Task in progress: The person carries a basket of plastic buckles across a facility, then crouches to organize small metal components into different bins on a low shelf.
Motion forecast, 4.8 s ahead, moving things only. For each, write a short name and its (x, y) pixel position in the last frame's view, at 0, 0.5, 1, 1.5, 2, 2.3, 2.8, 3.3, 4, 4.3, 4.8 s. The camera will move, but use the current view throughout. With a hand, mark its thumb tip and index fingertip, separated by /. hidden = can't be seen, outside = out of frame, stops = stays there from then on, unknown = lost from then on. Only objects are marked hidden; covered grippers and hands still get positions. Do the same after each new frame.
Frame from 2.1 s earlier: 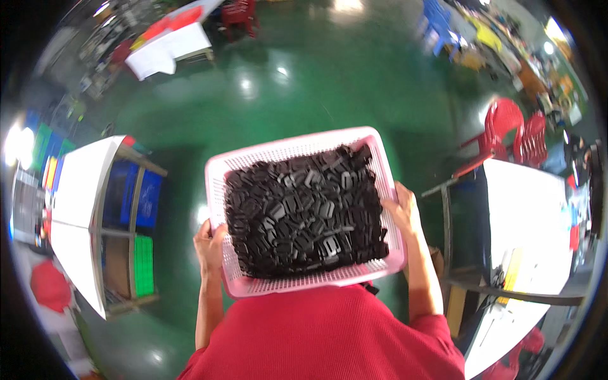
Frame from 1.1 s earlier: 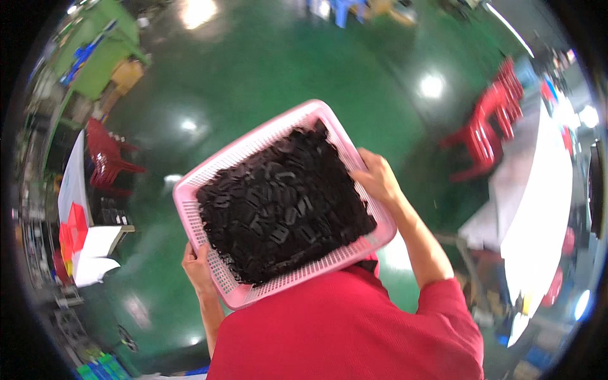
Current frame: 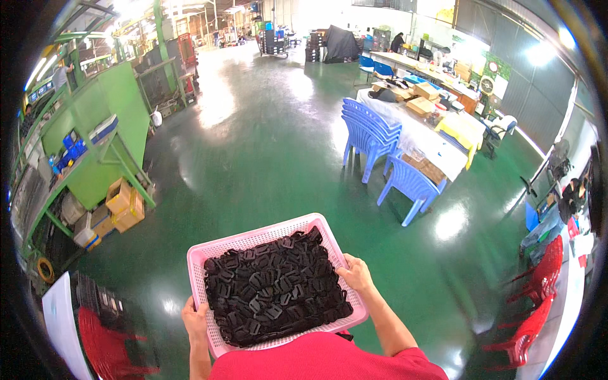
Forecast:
pink basket of black buckles: (275, 287) (276, 157) (279, 106) (290, 82) (289, 67) (293, 60) (290, 53) (291, 46) (290, 46) (298, 43) (296, 39)
left hand: (205, 306)/(203, 298) (227, 176)/(229, 172) (240, 131)/(240, 129) (262, 96)/(263, 95) (267, 82)/(266, 81) (275, 70)/(275, 70) (274, 65)/(274, 65) (276, 55)/(276, 55) (277, 53)/(277, 53) (285, 50)/(285, 50) (285, 46)/(284, 46)
right hand: (338, 270)/(338, 260) (327, 181)/(331, 179) (318, 126)/(321, 125) (322, 100)/(324, 101) (317, 79)/(318, 80) (321, 72)/(321, 71) (314, 61)/(314, 61) (310, 55)/(310, 55) (306, 53)/(307, 53) (313, 51)/(314, 51) (310, 45)/(310, 45)

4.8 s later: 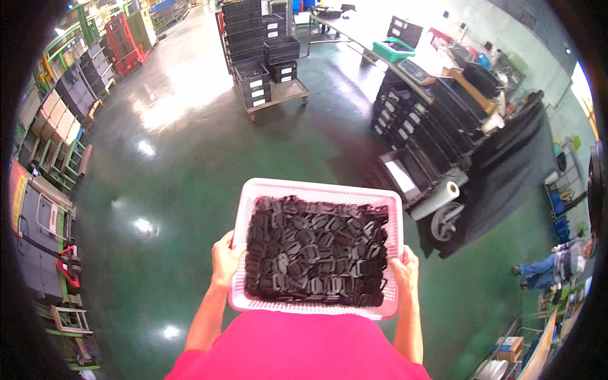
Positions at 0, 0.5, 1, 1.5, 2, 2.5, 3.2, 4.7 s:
pink basket of black buckles: (317, 250) (337, 103) (326, 53) (335, 30) (371, 39) (386, 33) (386, 33) hidden
left hand: (243, 244)/(242, 231) (277, 115)/(279, 108) (279, 70)/(281, 68) (295, 42)/(296, 40) (341, 52)/(337, 52) (347, 34)/(348, 38) (381, 18)/(385, 13) (262, 288)/(260, 287)
right hand: (393, 259)/(392, 249) (389, 151)/(389, 145) (371, 90)/(371, 88) (363, 55)/(365, 55) (400, 59)/(402, 58) (391, 54)/(401, 53) (374, 58)/(385, 58) (164, 285)/(165, 282)

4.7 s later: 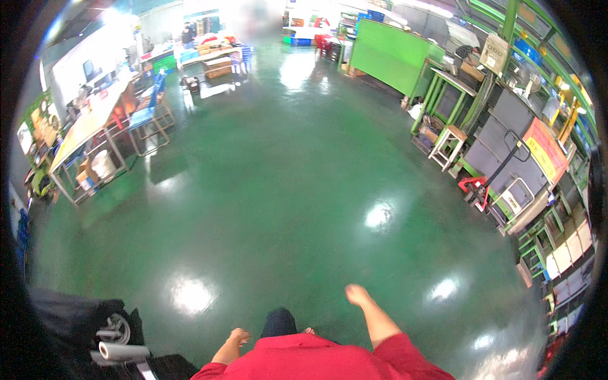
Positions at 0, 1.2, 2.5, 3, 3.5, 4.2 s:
left hand: (246, 336)/(249, 335) (255, 190)/(254, 194) (257, 77)/(256, 80) (258, 77)/(257, 79) (260, 59)/(259, 61) (269, 59)/(268, 60)
right hand: (346, 290)/(347, 292) (322, 91)/(320, 92) (294, 82)/(295, 84) (299, 71)/(300, 72) (293, 59)/(293, 61) (302, 49)/(302, 50)

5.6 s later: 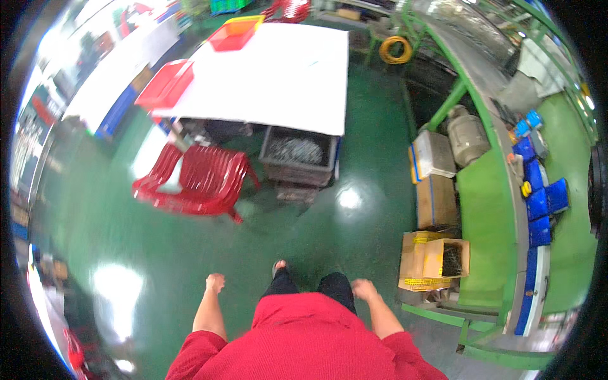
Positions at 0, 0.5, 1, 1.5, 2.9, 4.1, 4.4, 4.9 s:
white table cover sheet: (266, 78) (266, 78) (266, 78) (266, 78) (266, 78) (266, 78) (266, 78) (293, 171)
left hand: (223, 276)/(225, 276) (300, 216)/(297, 216) (338, 191)/(336, 194) (333, 167)/(332, 167) (310, 176)/(299, 176) (302, 155)/(293, 153) (306, 149)/(298, 145) unknown
right hand: (353, 290)/(354, 287) (399, 244)/(398, 241) (413, 195)/(408, 193) (381, 154)/(375, 155) (402, 179)/(397, 181) (378, 158)/(375, 160) (338, 160)/(335, 160) (319, 158)/(317, 161)

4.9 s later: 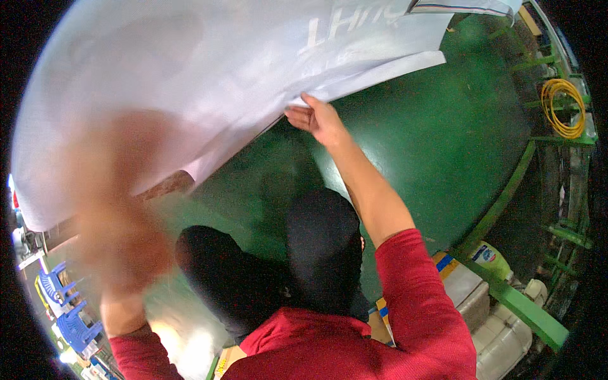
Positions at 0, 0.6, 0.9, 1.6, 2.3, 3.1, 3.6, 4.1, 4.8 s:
white table cover sheet: (209, 76) (109, 118) (94, 123) (52, 191) (83, 191) stops
black bin with a few metal parts: hidden (228, 66) (226, 59) (130, 122) (357, 238) (358, 215) (344, 178) (351, 190) hidden
black bin with a layer of small metal parts: hidden hidden hidden hidden hidden (212, 137) (240, 202) (226, 231) (322, 325)
right hand: (296, 94)/(289, 96) (284, 84)/(279, 78) (264, 62)/(280, 52) (183, 19)/(205, 17) (396, 292)/(396, 283) (367, 271)/(363, 265) (365, 233)/(372, 230) (363, 250)/(357, 233) unknown

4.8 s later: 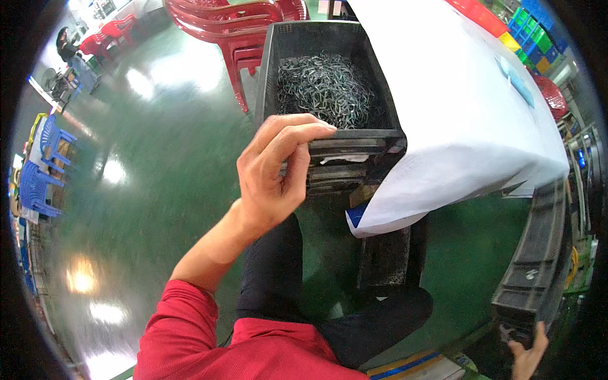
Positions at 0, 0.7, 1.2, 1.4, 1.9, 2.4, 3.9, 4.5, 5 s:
black bin with a few metal parts: (535, 256) outside (189, 68) (207, 69) (143, 65) (199, 172) (199, 161) stops
black bin full of metal hooks: (328, 87) (328, 87) (328, 87) (328, 87) (328, 87) (328, 87) (322, 84) (316, 105) (305, 127)
left hand: (319, 153)/(344, 141) (470, 193)/(474, 150) (477, 235)/(494, 177) (360, 249)/(389, 238) (156, 90)/(161, 69) (182, 204)/(171, 186) (317, 183)/(277, 131) (318, 188)/(302, 152) (248, 84)/(262, 85)

